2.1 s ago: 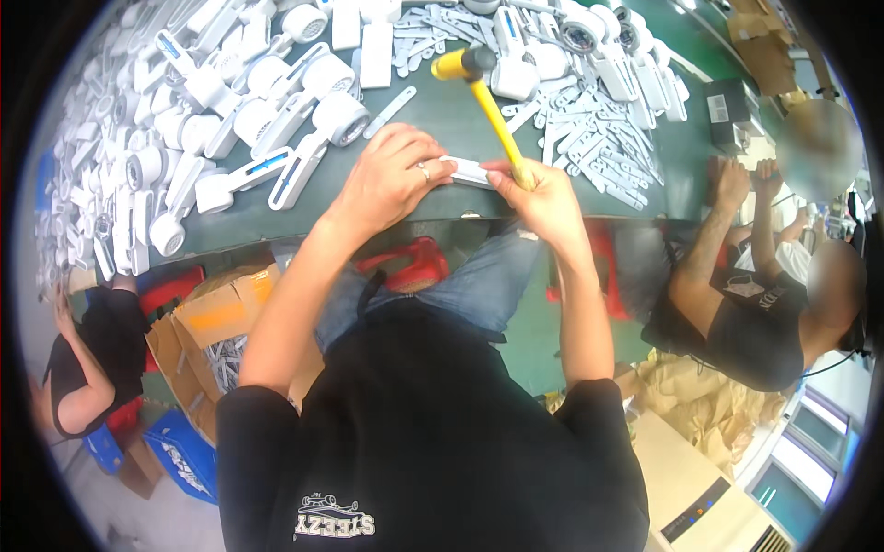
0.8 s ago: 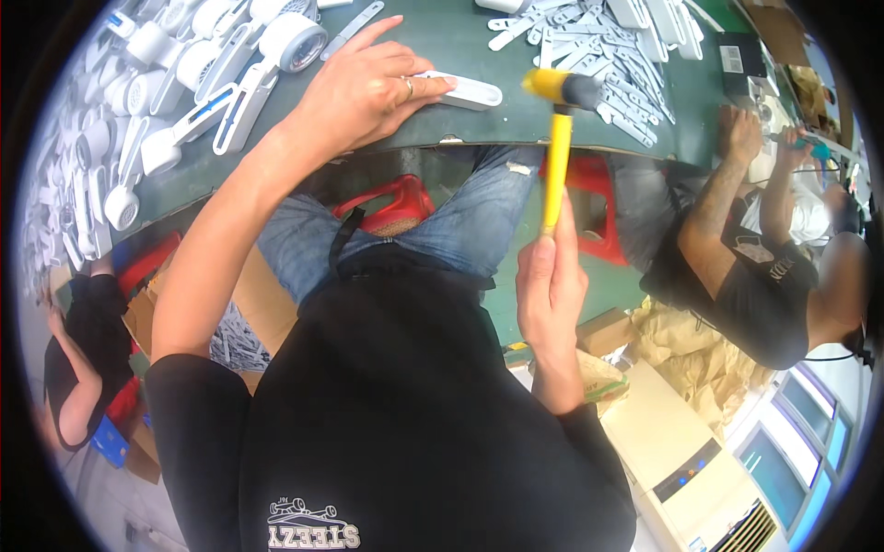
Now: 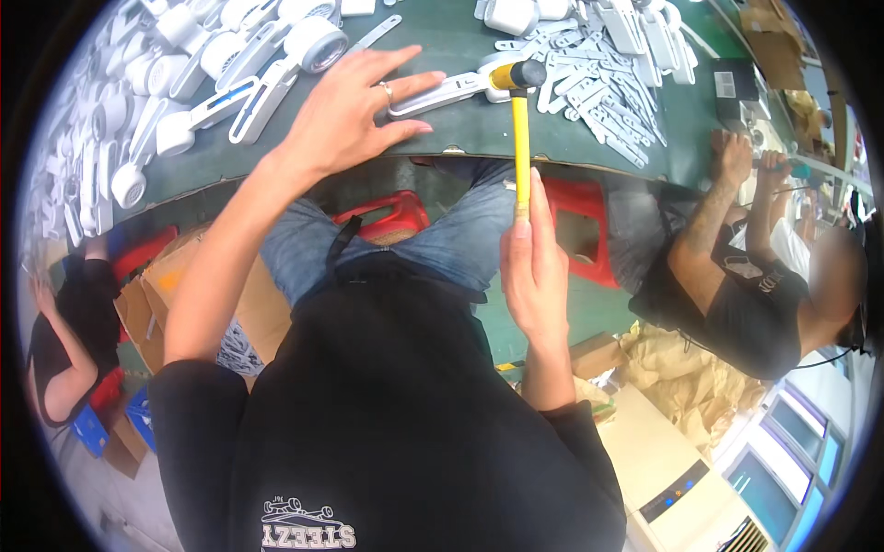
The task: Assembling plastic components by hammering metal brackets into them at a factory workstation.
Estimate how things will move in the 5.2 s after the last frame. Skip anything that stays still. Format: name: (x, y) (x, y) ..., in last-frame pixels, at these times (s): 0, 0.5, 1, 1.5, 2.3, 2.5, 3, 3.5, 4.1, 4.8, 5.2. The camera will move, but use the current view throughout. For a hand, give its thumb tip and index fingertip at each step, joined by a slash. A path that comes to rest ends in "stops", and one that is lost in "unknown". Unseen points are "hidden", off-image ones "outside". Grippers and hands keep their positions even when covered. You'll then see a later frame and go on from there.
yellow mallet with black and yellow head: (521, 135) (537, 128) (540, 124) outside (616, 112) (474, 83) (587, 66) (625, 149) (548, 69) (501, 62) (484, 40)
white handheld fan body: (467, 86) (475, 86) (472, 86) (102, 297) (56, 221) hidden hidden hidden hidden hidden hidden
white handheld fan body: hidden hidden hidden hidden hidden (447, 109) (430, 102) (385, 90) (412, 94) (407, 93) (422, 99)
gray flat bracket strip: hidden hidden hidden hidden hidden hidden hidden (532, 68) (466, 114) (442, 96) (452, 100)
left hand: (411, 113)/(434, 77) (418, 112)/(433, 87) (412, 115)/(421, 77) (123, 338)/(111, 336) (57, 262)/(53, 263) (71, 237)/(64, 229) (429, 120)/(445, 87) (535, 85)/(508, 79) (403, 121)/(417, 54) (418, 105)/(426, 55) (416, 101)/(433, 91)
right hand: (518, 224)/(533, 177) (518, 218)/(541, 166) (515, 212)/(553, 157) (556, 33)/outside (561, 145)/(578, 134) (476, 153)/(488, 144) (554, 127)/(554, 117) (570, 173)/(569, 158) (500, 122)/(492, 118) (483, 109)/(479, 102) (479, 109)/(477, 101)

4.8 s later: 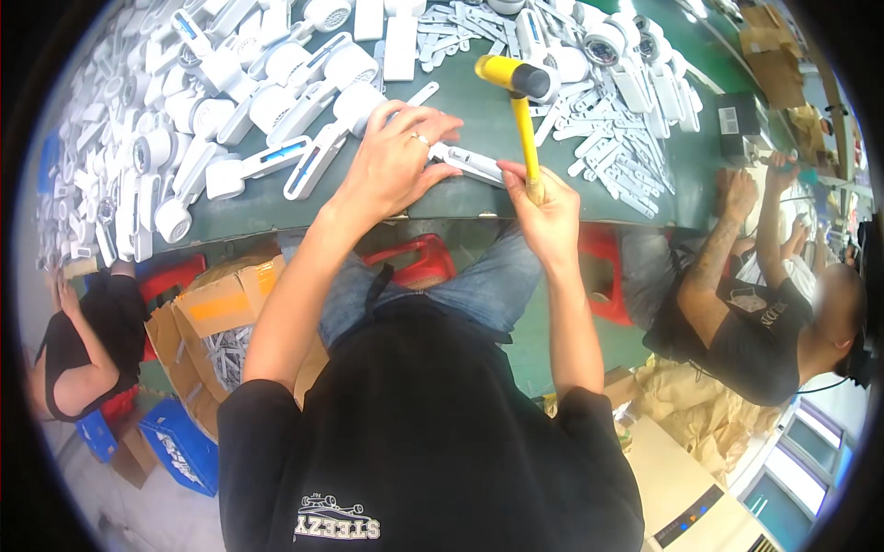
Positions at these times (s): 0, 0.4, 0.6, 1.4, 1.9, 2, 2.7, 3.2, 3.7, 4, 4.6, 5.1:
yellow mallet with black and yellow head: (525, 130) (509, 106) (537, 126) (559, 205) (523, 130) (527, 135) (524, 215) (533, 220) (568, 225) (578, 213) (547, 207) (506, 210)
white handheld fan body: (439, 153) (453, 159) (455, 157) (453, 149) (455, 152) (456, 155) (452, 157) (459, 152) (484, 166) (483, 144) (501, 158) (498, 161)
gray flat bracket strip: (474, 163) (482, 166) (485, 166) (489, 163) (489, 167) (490, 169) (484, 170) (474, 162) (464, 153) (459, 148) (473, 162) (460, 166)
left hand: (453, 171)/(460, 126) (451, 167)/(467, 160) (452, 168)/(469, 156) (462, 164)/(480, 158) (460, 168)/(481, 162) (457, 168)/(479, 163) (464, 171)/(487, 167) (459, 164)/(477, 158) (443, 204)/(459, 183) (432, 186)/(440, 170) (447, 186)/(459, 170) (448, 181)/(443, 131)
right hand: (510, 175)/(506, 167) (506, 174)/(504, 164) (501, 171)/(494, 170) (554, 274)/(566, 232) (495, 187)/(504, 170) (495, 183)/(507, 166) (540, 284)/(547, 248) (541, 276)/(543, 244) (556, 279)/(554, 252) (559, 287)/(560, 249) (532, 276)/(546, 233) (508, 275)/(518, 231)

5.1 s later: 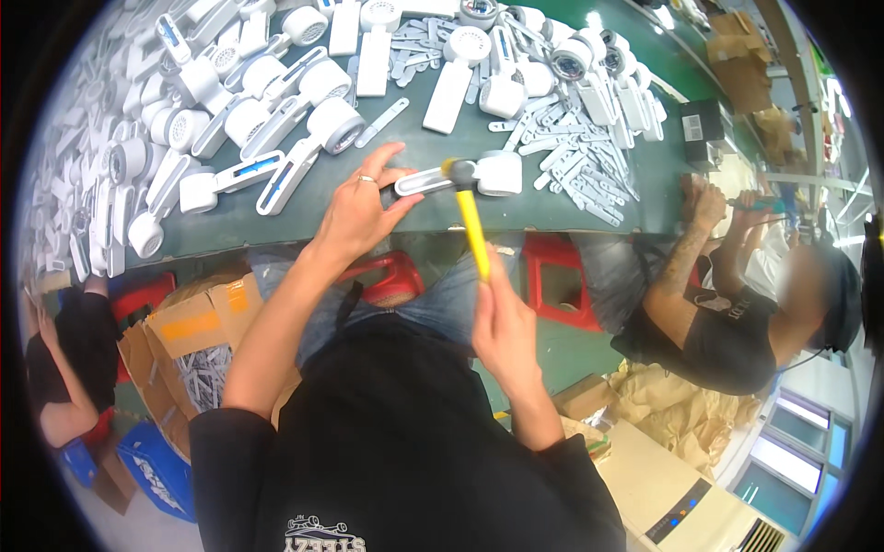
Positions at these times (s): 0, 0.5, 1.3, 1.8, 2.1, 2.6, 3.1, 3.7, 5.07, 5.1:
yellow mallet with black and yellow head: (472, 224) (596, 65) (659, 149) (464, 159) (447, 169) (600, 224) (557, 195) (470, 157) (499, 235) (500, 236)
white handheld fan body: (463, 177) (180, 283) (58, 284) hidden hidden hidden hidden hidden hidden hidden
white handheld fan body: hidden hidden (605, 146) (407, 183) (387, 187) (417, 190) (417, 190) (402, 189) (430, 190) (426, 190)
gray flat bracket strip: (427, 181) (173, 316) hidden hidden hidden hidden hidden hidden hidden hidden
gray flat bracket strip: hidden hidden hidden hidden hidden (500, 124) (464, 214) (433, 191) (454, 193) (450, 193)
left hand: (415, 196)/(410, 147) (183, 343)/(165, 331) (67, 285)/(62, 294) (81, 300)/(73, 300) (192, 243)/(177, 218) (492, 145)/(471, 138) (459, 235)/(457, 231) (416, 206)/(417, 166) (422, 197)/(445, 191) (422, 196)/(444, 190)
right hand: (476, 287)/(485, 243) (585, 109)/(600, 105) (637, 181)/(648, 180) (488, 213)/(496, 191) (465, 212)/(483, 180) (556, 245)/(553, 234) (490, 226)/(482, 220) (468, 204)/(459, 195) (510, 306)/(519, 264) (511, 306)/(520, 264)

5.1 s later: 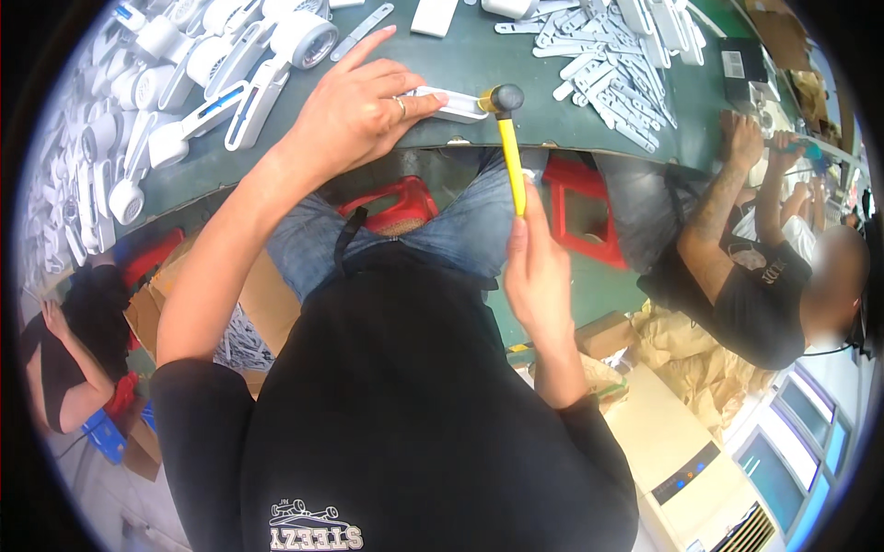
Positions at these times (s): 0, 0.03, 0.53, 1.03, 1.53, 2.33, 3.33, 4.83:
yellow mallet with black and yellow head: (511, 152) (512, 153) (509, 156) (588, 159) (580, 149) (497, 130) (560, 61) (549, 93)
white handheld fan body: (420, 98) (415, 98) (420, 101) (476, 99) (475, 94) (485, 83) hidden hidden
gray flat bracket strip: (454, 103) (450, 104) (453, 106) (449, 99) (445, 92) (445, 85) hidden hidden
left hand: (417, 110)/(443, 101) (416, 109)/(442, 100) (415, 109)/(439, 100) (437, 122)/(466, 126) (418, 108)/(437, 85) (424, 102)/(433, 67) unknown
right hand: (525, 236)/(536, 187) (526, 236)/(538, 187) (518, 228)/(529, 184) (564, 242)/(569, 198) (531, 253)/(558, 201) (492, 212)/(514, 161) (523, 99)/(529, 85) (520, 148)/(548, 112)

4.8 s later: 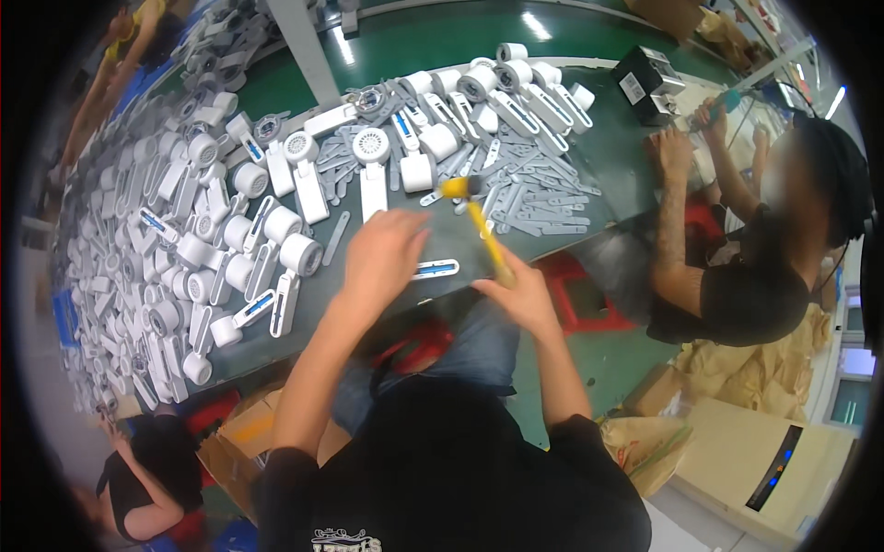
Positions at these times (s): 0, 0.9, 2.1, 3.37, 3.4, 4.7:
yellow mallet with black and yellow head: (483, 229) (490, 235) (442, 213) (462, 216) (464, 217) (521, 271)
gray flat bracket strip: hidden (448, 278) (427, 264) (428, 255) (432, 255) (453, 303)
left hand: (420, 237)/(424, 217) (418, 276)/(421, 270) (397, 277)/(411, 265) (413, 267)/(426, 256) (414, 266)/(427, 255) (425, 287)/(442, 278)
right hand: (476, 282)/(489, 244) (470, 282)/(469, 270) (448, 266)/(442, 258) (444, 251)/(443, 247) (450, 253)/(451, 245) (522, 331)/(520, 301)

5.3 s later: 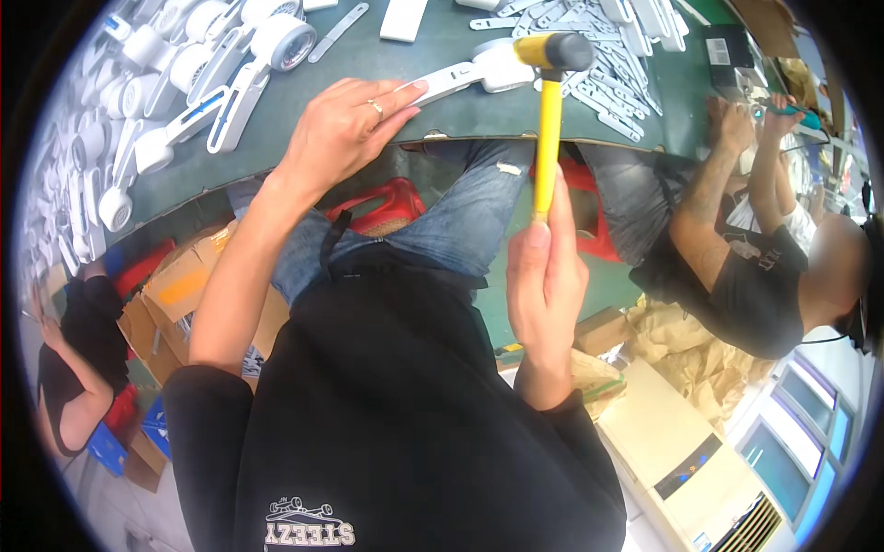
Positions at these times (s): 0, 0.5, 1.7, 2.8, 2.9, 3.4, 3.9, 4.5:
yellow mallet with black and yellow head: (550, 124) (483, 124) (689, 30) (423, 75) (450, 54) (642, 169) (559, 91) (430, 38)
white handheld fan body: (467, 76) (455, 82) (132, 106) hidden hidden hidden hidden hidden
gray flat bracket strip: (439, 83) (420, 86) (123, 147) hidden hidden hidden hidden hidden
gray flat bracket strip: hidden hidden hidden hidden hidden (533, 40) (468, 125) (380, 97)
left hand: (406, 115)/(422, 89) (409, 105)/(388, 44) (121, 186)/(103, 176) unknown
right hand: (528, 226)/(547, 175) (487, 212)/(495, 158) (661, 42)/(668, 47) (432, 127)/(448, 95) (445, 117)/(463, 82) (593, 181)/(594, 171) (517, 143)/(490, 133) (421, 96)/(423, 87)

